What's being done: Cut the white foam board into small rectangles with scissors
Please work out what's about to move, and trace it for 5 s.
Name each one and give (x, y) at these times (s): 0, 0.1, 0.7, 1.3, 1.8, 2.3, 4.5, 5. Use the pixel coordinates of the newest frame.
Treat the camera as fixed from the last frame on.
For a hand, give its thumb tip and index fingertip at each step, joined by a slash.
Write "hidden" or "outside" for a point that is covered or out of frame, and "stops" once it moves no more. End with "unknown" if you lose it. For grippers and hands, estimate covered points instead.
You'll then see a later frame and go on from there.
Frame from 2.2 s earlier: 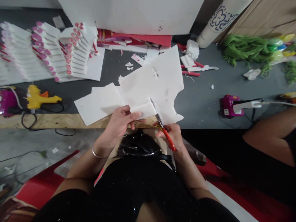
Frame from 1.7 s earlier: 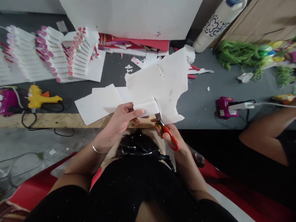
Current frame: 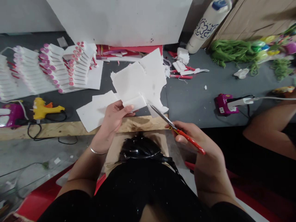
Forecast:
scissors with red and yellow handles: (175, 128) (174, 126) (174, 122) (170, 97) (168, 99) (174, 104) (158, 94) (157, 94)
large irregular white foam sheet: (142, 80) (143, 79) (137, 73) (149, 80) (146, 90) (149, 91) hidden hidden
small white foam rectangle: (135, 103) (135, 103) (135, 100) (154, 100) (156, 104) (159, 104) hidden hidden
left hand: (137, 106)/(133, 105) (137, 105)/(132, 105) (136, 102)/(131, 102) (157, 105)/(153, 105) (144, 106)/(140, 99) (152, 107)/(145, 99) unknown
right hand: (174, 139)/(167, 133) (173, 137)/(166, 130) (166, 130)/(163, 120) (154, 100)/(162, 95) (153, 105)/(160, 96) (157, 108)/(165, 99) (149, 104)/(152, 93) (149, 103)/(153, 92)

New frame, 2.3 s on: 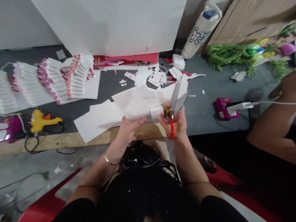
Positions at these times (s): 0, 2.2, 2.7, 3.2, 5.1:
scissors with red and yellow handles: (172, 113) (155, 103) (155, 103) (153, 102) (170, 113)
large irregular white foam sheet: (146, 101) hidden hidden (140, 98) (132, 96)
small white foam rectangle: (157, 113) hidden hidden (141, 94) (148, 98)
right hand: (155, 117)/(163, 108) (147, 113)/(150, 102) (147, 112)/(150, 100) (142, 111)/(146, 99) (162, 120)/(166, 113)

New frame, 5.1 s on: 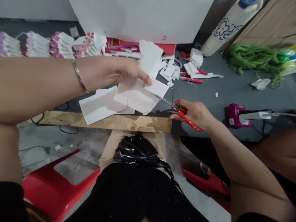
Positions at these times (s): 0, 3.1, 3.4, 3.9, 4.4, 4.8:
scissors with red and yellow handles: (176, 109) (173, 102) (170, 101) (186, 99) stops
large irregular white foam sheet: (140, 83) (132, 79) (139, 70) (147, 79) (148, 75) (148, 75)
small white foam rectangle: (157, 88) (148, 81) (153, 83) (164, 87) (173, 91) (164, 95)
left hand: (154, 88)/(146, 82) (143, 81)/(136, 76) (150, 86)/(144, 76) (158, 87)/(157, 84) (165, 81)/(154, 81) (162, 84)/(156, 75)
right hand: (166, 115)/(171, 109) (169, 110)/(168, 99) (174, 107)/(169, 96) (160, 87)/(160, 91) (171, 91)/(170, 88) (163, 96)/(163, 91)

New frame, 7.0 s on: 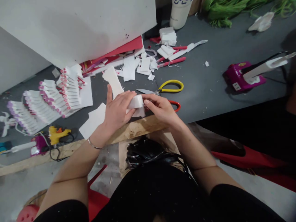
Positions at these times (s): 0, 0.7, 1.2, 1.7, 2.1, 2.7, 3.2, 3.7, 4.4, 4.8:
large irregular white foam sheet: (119, 91) (122, 90) (137, 67) (124, 72) (122, 63) (130, 66) (142, 65) (142, 67) (143, 52) (136, 58)
small white foam rectangle: (136, 102) (138, 103) (142, 94) (128, 102) (125, 91) (132, 85) (137, 86) (137, 87) (143, 78) (137, 83)
left hand: (135, 108)/(137, 95) (141, 109)/(142, 100) (124, 114)/(112, 102) (124, 103)/(127, 94) (120, 93)/(122, 83) (131, 89)/(125, 83) (142, 93)/(133, 77) (137, 94)/(134, 80) (137, 90)/(123, 81) (137, 89)/(133, 86)
right hand: (141, 102)/(136, 100) (139, 104)/(139, 101) (142, 102)/(149, 99) (139, 106)/(140, 105) (143, 82)/(136, 83) (131, 92)/(132, 86) (133, 93)/(136, 86) (133, 94)/(135, 87) (135, 79)/(139, 78) (133, 87)/(136, 86)

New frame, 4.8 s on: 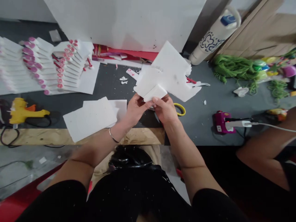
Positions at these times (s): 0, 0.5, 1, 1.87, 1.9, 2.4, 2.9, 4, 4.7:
scissors with red and yellow handles: (171, 111) (162, 111) (164, 113) (157, 122) (156, 122) (158, 113) (169, 112) (158, 114) (160, 116)
large irregular white foam sheet: (166, 74) (140, 67) (146, 69) (141, 59) (142, 59) (158, 75) (163, 74) (159, 73) (158, 80)
small white foam rectangle: (155, 94) (134, 83) (133, 83) (126, 80) (126, 79) (140, 90) (144, 87) (138, 88) (139, 89)
left hand: (156, 101)/(149, 95) (134, 88)/(128, 81) (131, 87)/(127, 86) (125, 85)/(120, 82) (125, 85)/(121, 81) (138, 94)/(132, 83) (144, 91)/(135, 82) (138, 92)/(130, 88) (137, 90)/(129, 83)
right hand: (151, 97)/(150, 96) (152, 109)/(151, 104) (168, 120)/(164, 109) (154, 133)/(150, 122) (153, 132)/(150, 122) (153, 122)/(145, 117) (165, 118)/(153, 116) (147, 119)/(144, 113) (160, 118)/(147, 121)

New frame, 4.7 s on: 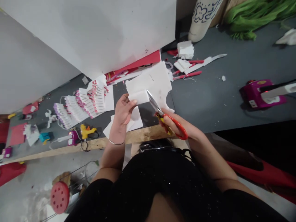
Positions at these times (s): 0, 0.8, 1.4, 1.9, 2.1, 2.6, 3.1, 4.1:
scissors with red and yellow handles: (161, 114) (156, 116) (153, 114) (151, 114) (150, 114) (152, 114) (152, 116) (153, 110)
large irregular white foam sheet: (152, 84) (138, 94) (139, 93) (142, 92) (141, 93) (145, 93) (141, 86) (146, 86)
small white foam rectangle: (139, 97) (124, 85) (126, 88) (127, 87) (126, 87) (130, 87) (125, 82) (130, 83)
left hand: (137, 100)/(132, 95) (124, 84)/(119, 81) (126, 85)/(123, 86) (127, 85)/(124, 87) (126, 86)/(123, 87) (129, 85)/(127, 87) (123, 80)/(121, 81) (129, 80)/(128, 80)
right hand: (158, 116)/(154, 119) (153, 119)/(149, 120) (146, 114)/(154, 124) (144, 113)/(149, 123) (147, 111)/(145, 123) (148, 111)/(151, 123) (147, 115)/(150, 124) (150, 107)/(147, 118)

